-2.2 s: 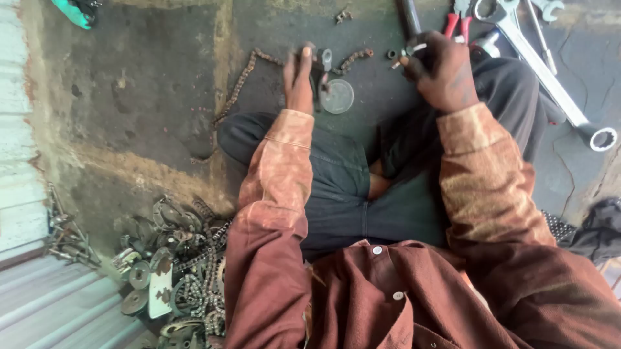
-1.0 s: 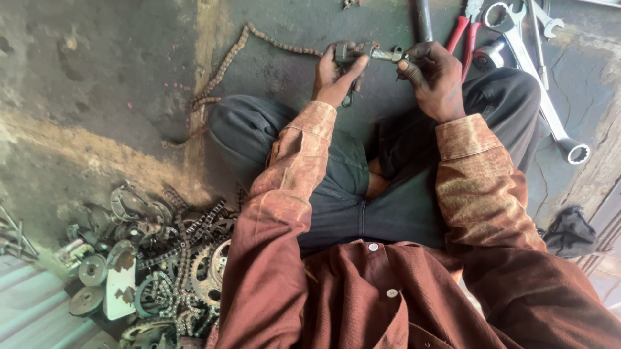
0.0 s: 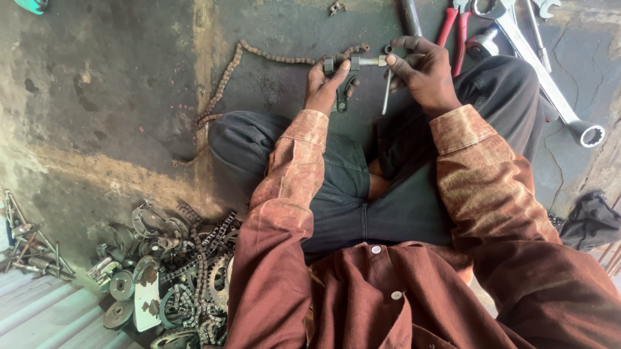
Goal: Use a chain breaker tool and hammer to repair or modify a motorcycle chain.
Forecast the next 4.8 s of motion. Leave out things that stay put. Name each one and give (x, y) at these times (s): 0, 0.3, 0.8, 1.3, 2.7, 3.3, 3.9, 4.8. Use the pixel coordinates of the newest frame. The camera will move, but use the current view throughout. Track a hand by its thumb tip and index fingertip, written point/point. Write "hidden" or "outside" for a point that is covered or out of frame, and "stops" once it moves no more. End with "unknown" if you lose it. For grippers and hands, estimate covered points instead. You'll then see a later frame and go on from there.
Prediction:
left hand: (348, 63)/(347, 62) (344, 62)/(344, 63) (350, 66)/(349, 69) (348, 65)/(348, 69) (363, 85)/(348, 69) (355, 77)/(338, 61) (362, 79)/(344, 65) (364, 82)/(346, 65)
right hand: (387, 58)/(388, 50) (388, 71)/(385, 52) (386, 69)/(392, 76) (404, 66)/(407, 31) (409, 58)/(400, 27) (388, 99)/(376, 91) (389, 82)/(375, 68) (400, 92)/(386, 69)

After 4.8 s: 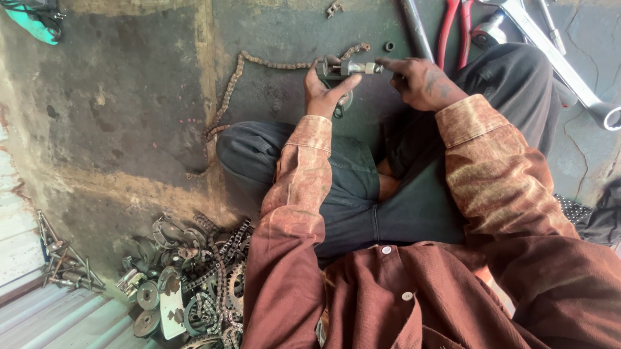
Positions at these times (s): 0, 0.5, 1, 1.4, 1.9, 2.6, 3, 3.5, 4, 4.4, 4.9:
left hand: (357, 77)/(339, 62) (356, 76)/(337, 63) (364, 82)/(345, 66) (365, 86)/(346, 68) (356, 75)/(335, 62) (365, 81)/(333, 59) (369, 81)/(329, 59) (360, 86)/(334, 62) (351, 75)/(318, 58) (358, 79)/(323, 58) (359, 73)/(323, 54)
right hand: (397, 83)/(381, 62) (388, 100)/(367, 90) (401, 71)/(390, 22) (397, 74)/(398, 15) (386, 99)/(375, 72) (386, 87)/(371, 55) (392, 61)/(383, 35) (402, 58)/(391, 37) (383, 121)/(376, 96) (386, 102)/(370, 50) (388, 119)/(379, 83)

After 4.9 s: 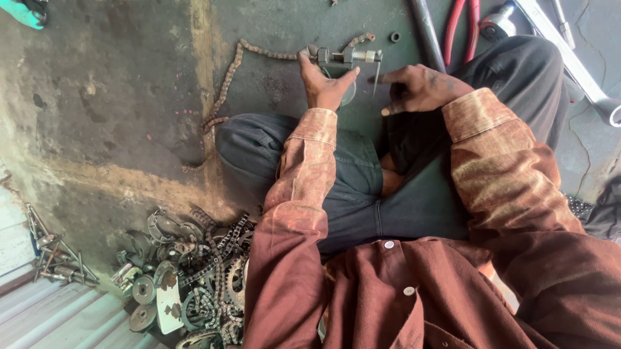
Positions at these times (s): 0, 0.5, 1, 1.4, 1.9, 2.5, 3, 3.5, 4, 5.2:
metal chain breaker tool with sliding handle: (347, 56) (354, 61) (349, 57) (350, 55) (357, 60) (352, 55) (356, 45) (365, 61) (358, 54) (364, 55)
left hand: (358, 67)/(320, 47) (361, 73)/(325, 49) (359, 69)/(322, 47) (358, 67)/(321, 47) (363, 72)/(327, 49) (361, 67)/(322, 47) (357, 58)/(333, 43) (358, 57)/(358, 52) (352, 54)/(349, 52) (356, 55)/(356, 56)
right hand: (386, 114)/(377, 77) (387, 94)/(369, 48) (382, 99)/(382, 47) (385, 123)/(371, 101) (387, 88)/(386, 13) (387, 105)/(386, 82) (388, 91)/(372, 66) (391, 84)/(396, 8) (392, 116)/(379, 99) (390, 103)/(390, 51)

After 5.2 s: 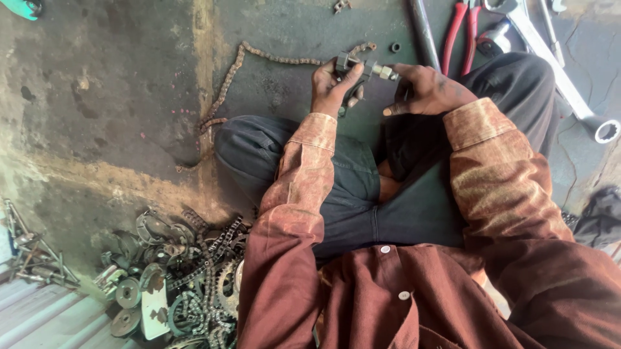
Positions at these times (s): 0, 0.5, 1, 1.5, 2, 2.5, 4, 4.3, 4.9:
metal chain breaker tool with sliding handle: (367, 68) (369, 67) (367, 64) (373, 63) (380, 71) (380, 70) (359, 61) (362, 61) (356, 61)
left hand: (361, 67)/(360, 67) (361, 66)/(360, 67) (361, 64)/(358, 64) (365, 62)/(367, 60) (373, 76)/(372, 66) (374, 75)/(373, 61) (354, 62)/(354, 60) (356, 64)/(357, 55) (349, 61)/(351, 61)
right hand: (389, 115)/(390, 66) (381, 106)/(390, 70) (376, 79)/(376, 81) (384, 80)/(390, 66) (400, 48)/(386, 60) (403, 52)/(387, 69) (401, 44)/(389, 29) (392, 64)/(389, 28) (380, 101)/(367, 83)

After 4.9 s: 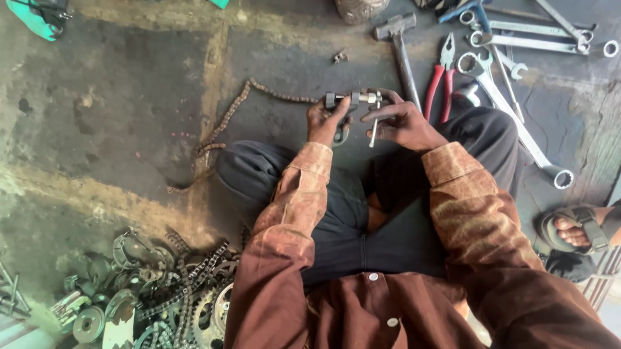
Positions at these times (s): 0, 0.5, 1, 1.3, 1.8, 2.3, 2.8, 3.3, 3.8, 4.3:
metal chain breaker tool with sliding handle: (354, 100) (358, 103) (352, 94) (354, 96) (359, 104) (348, 96) (362, 103) (351, 97) (364, 109) (352, 99)
left hand: (347, 100)/(348, 101) (352, 102)/(355, 100) (346, 95)/(345, 97) (349, 96)/(350, 98) (355, 103)/(353, 103) (342, 97)/(341, 99) (356, 103)/(356, 103) (348, 97)/(346, 99) (362, 108)/(362, 103) (352, 101)/(347, 100)
right hand: (374, 134)/(364, 117) (376, 127)/(378, 98) (381, 142)/(366, 120) (382, 138)/(378, 108) (399, 129)/(394, 87) (381, 143)/(366, 123) (391, 117)/(392, 79) (379, 154)/(364, 133) (391, 118)/(391, 76) (386, 155)/(365, 117)

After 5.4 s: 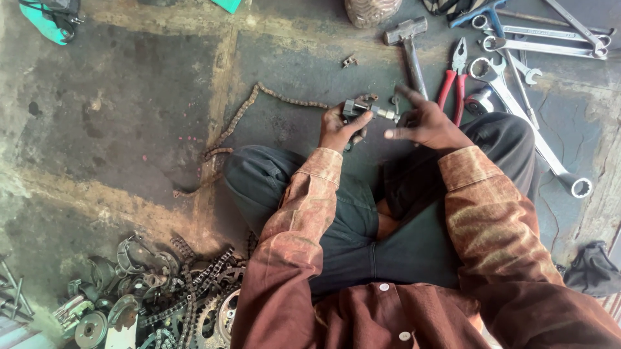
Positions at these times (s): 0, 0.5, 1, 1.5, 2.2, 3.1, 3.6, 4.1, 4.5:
metal chain breaker tool with sliding handle: (370, 111) (369, 112) (368, 112) (363, 108) (362, 105) (372, 107) (367, 106) (370, 112) (359, 104)
left hand: (369, 113)/(368, 103) (368, 114)/(364, 109) (363, 112)/(363, 110) (359, 108)/(356, 109) (359, 108)/(358, 107) (365, 108)/(367, 104) (365, 109)/(358, 94) (366, 110)/(365, 105) (355, 102)/(353, 106)
right hand: (388, 137)/(390, 93) (441, 86)/(419, 69) (459, 73)/(419, 65) (436, 80)/(409, 79) (397, 110)/(385, 123) (391, 114)/(409, 74) (399, 117)/(393, 113) (424, 88)/(396, 106) (436, 78)/(399, 87)

